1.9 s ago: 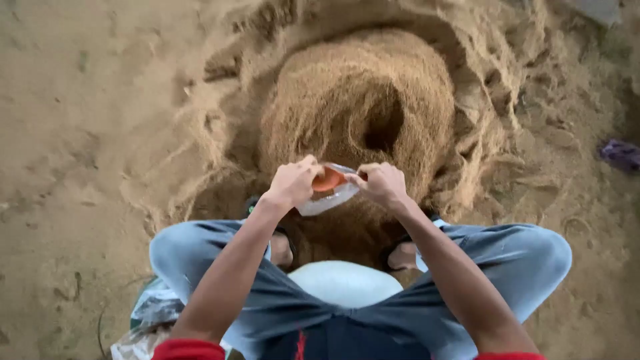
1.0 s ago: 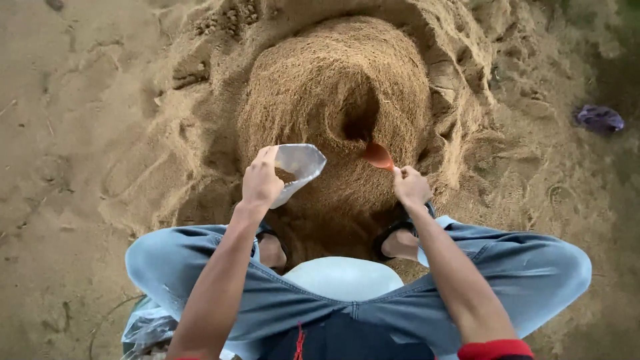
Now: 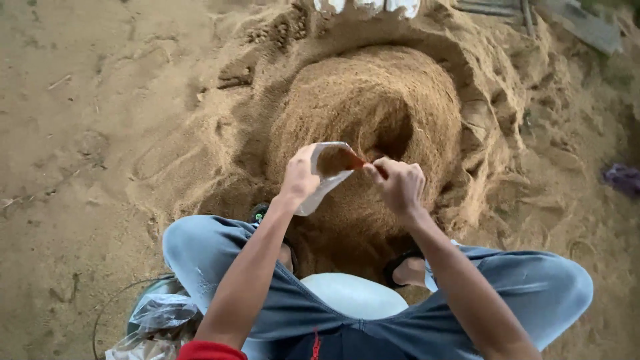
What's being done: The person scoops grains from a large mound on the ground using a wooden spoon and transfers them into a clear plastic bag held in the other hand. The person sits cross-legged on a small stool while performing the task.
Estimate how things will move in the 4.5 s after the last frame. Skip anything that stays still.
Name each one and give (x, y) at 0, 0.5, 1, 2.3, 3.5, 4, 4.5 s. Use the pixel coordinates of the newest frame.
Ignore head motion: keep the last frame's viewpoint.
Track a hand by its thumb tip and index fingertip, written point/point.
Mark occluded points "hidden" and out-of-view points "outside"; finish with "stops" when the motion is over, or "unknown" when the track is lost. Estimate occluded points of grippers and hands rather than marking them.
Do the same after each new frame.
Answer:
orange spoon: (356, 162) (405, 155) (388, 148) (386, 158) (383, 158) (360, 134) (384, 145)
clear plastic bag: (324, 174) (327, 169) (325, 166) (332, 162) stops
left hand: (318, 175)/(322, 146) (304, 169)/(310, 140) (308, 162)/(314, 134) (316, 164)/(315, 133) stops
right hand: (366, 167)/(375, 167) (416, 170)/(416, 172) (392, 154)/(397, 161) (392, 168)/(391, 168) (390, 169)/(391, 165) (379, 147)/(384, 140) (399, 163)/(395, 157)

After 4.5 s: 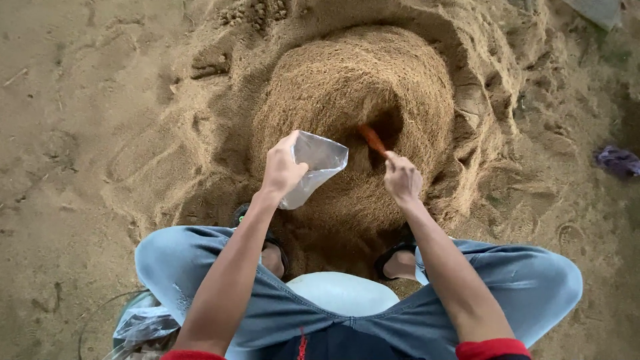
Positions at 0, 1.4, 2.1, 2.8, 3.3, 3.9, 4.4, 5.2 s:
orange spoon: (375, 141) (369, 169) (355, 131) (375, 152) (343, 141) (380, 155) (381, 152) (393, 134)
right hand: (391, 160)/(387, 153) (376, 176)/(374, 174) (381, 146)/(379, 143) (384, 162)/(386, 161) (368, 154)/(368, 149) (391, 173)/(388, 165) (387, 166)/(387, 159) (406, 158)/(403, 147)

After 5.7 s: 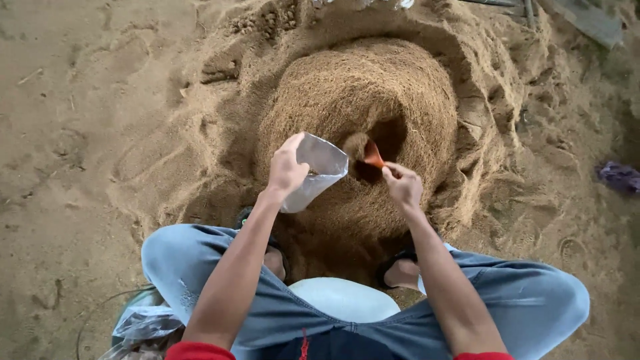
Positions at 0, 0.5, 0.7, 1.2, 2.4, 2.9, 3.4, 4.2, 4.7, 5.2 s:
orange spoon: (373, 157) (352, 135) (394, 129) (376, 169) (377, 175) (375, 138) (383, 164) (353, 146) (378, 176) (375, 146)
left hand: (301, 167)/(304, 136) (302, 164)/(302, 134) (299, 164)/(302, 133) (299, 164)/(309, 156) (301, 167)/(303, 138) stops
right hand: (383, 171)/(384, 166) (373, 152)/(375, 148) (404, 147)/(407, 147) (380, 180)/(384, 177) (379, 182)/(381, 181) (380, 156)/(382, 150) (393, 172)/(393, 174) (364, 161)/(361, 153) (382, 184)/(382, 185) (383, 162)/(382, 155)

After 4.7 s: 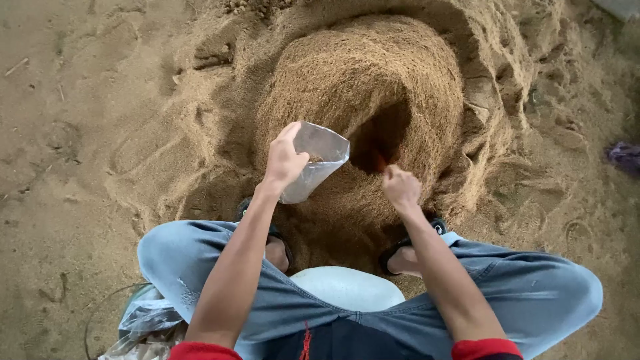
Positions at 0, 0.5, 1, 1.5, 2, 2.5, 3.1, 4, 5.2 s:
orange spoon: (381, 163) (378, 133) (387, 126) (381, 164) (380, 133) (389, 81) (395, 147) (360, 142) (365, 138)
right hand: (385, 171)/(385, 173) (387, 150)/(386, 142) (402, 150)/(397, 142) (387, 176)/(385, 176) (390, 149)/(390, 145) (407, 119)/(404, 100) (402, 163)/(399, 161) (374, 155)/(371, 151) (380, 150)/(378, 147)

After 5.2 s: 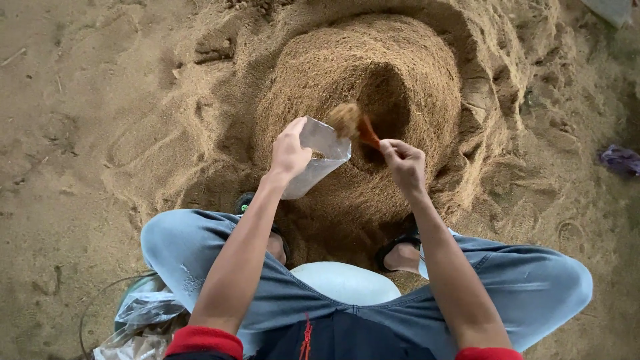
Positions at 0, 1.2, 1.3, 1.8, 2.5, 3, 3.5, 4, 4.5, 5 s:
orange spoon: (367, 133) (371, 129) (350, 129) (378, 165) (377, 120) (375, 151) (373, 106) (373, 144) (381, 171) (396, 147)
clear plastic bag: (319, 154) (320, 155) (320, 155) (320, 154) (319, 154) (319, 154) (321, 153) (322, 155) (340, 160) (335, 163)
left hand: (303, 150)/(307, 122) (303, 150)/(307, 122) (302, 151)/(307, 122) (303, 151)/(307, 123) (303, 151)/(306, 123) (304, 151)/(306, 122) (306, 151)/(307, 122) (312, 158)/(309, 120) (334, 171)/(333, 133) (328, 171)/(325, 132)
right hand: (382, 145)/(380, 142) (381, 142)/(381, 141) (373, 148)/(375, 145) (384, 175)/(383, 174) (395, 141)/(394, 139) (385, 162)/(384, 161) (390, 131)/(392, 124) (391, 171)/(382, 153) (382, 183)/(383, 181) (405, 164)/(401, 162)

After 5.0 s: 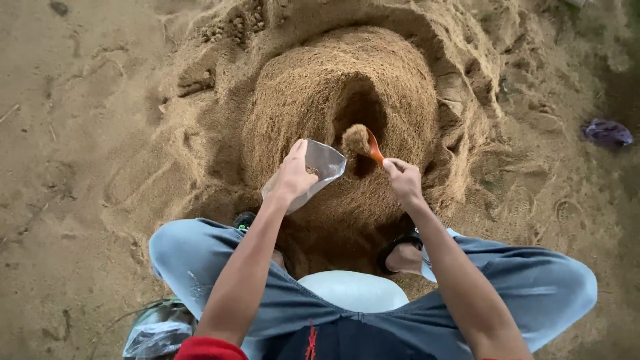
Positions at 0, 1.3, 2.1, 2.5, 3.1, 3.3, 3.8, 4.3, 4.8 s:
orange spoon: (374, 149) (353, 149) (360, 171) (348, 150) (361, 131) (358, 155) (357, 161) (349, 132) (367, 164)
clear plastic bag: (317, 172) (302, 173) stops
left hand: (310, 181)/(304, 144) (292, 176)/(293, 152) (288, 179)/(290, 156) (288, 175)/(287, 146) (286, 177)/(284, 146) (288, 177)/(285, 146) (287, 177)/(293, 160) (286, 176)/(282, 146) (288, 176)/(294, 165)
right hand: (385, 164)/(381, 162) (365, 162)/(361, 160) (367, 181)/(366, 180) (357, 161)/(355, 157) (377, 154)/(371, 138) (374, 173)/(365, 163) (371, 172)/(368, 174) (370, 153)/(368, 153) (376, 174)/(374, 174)

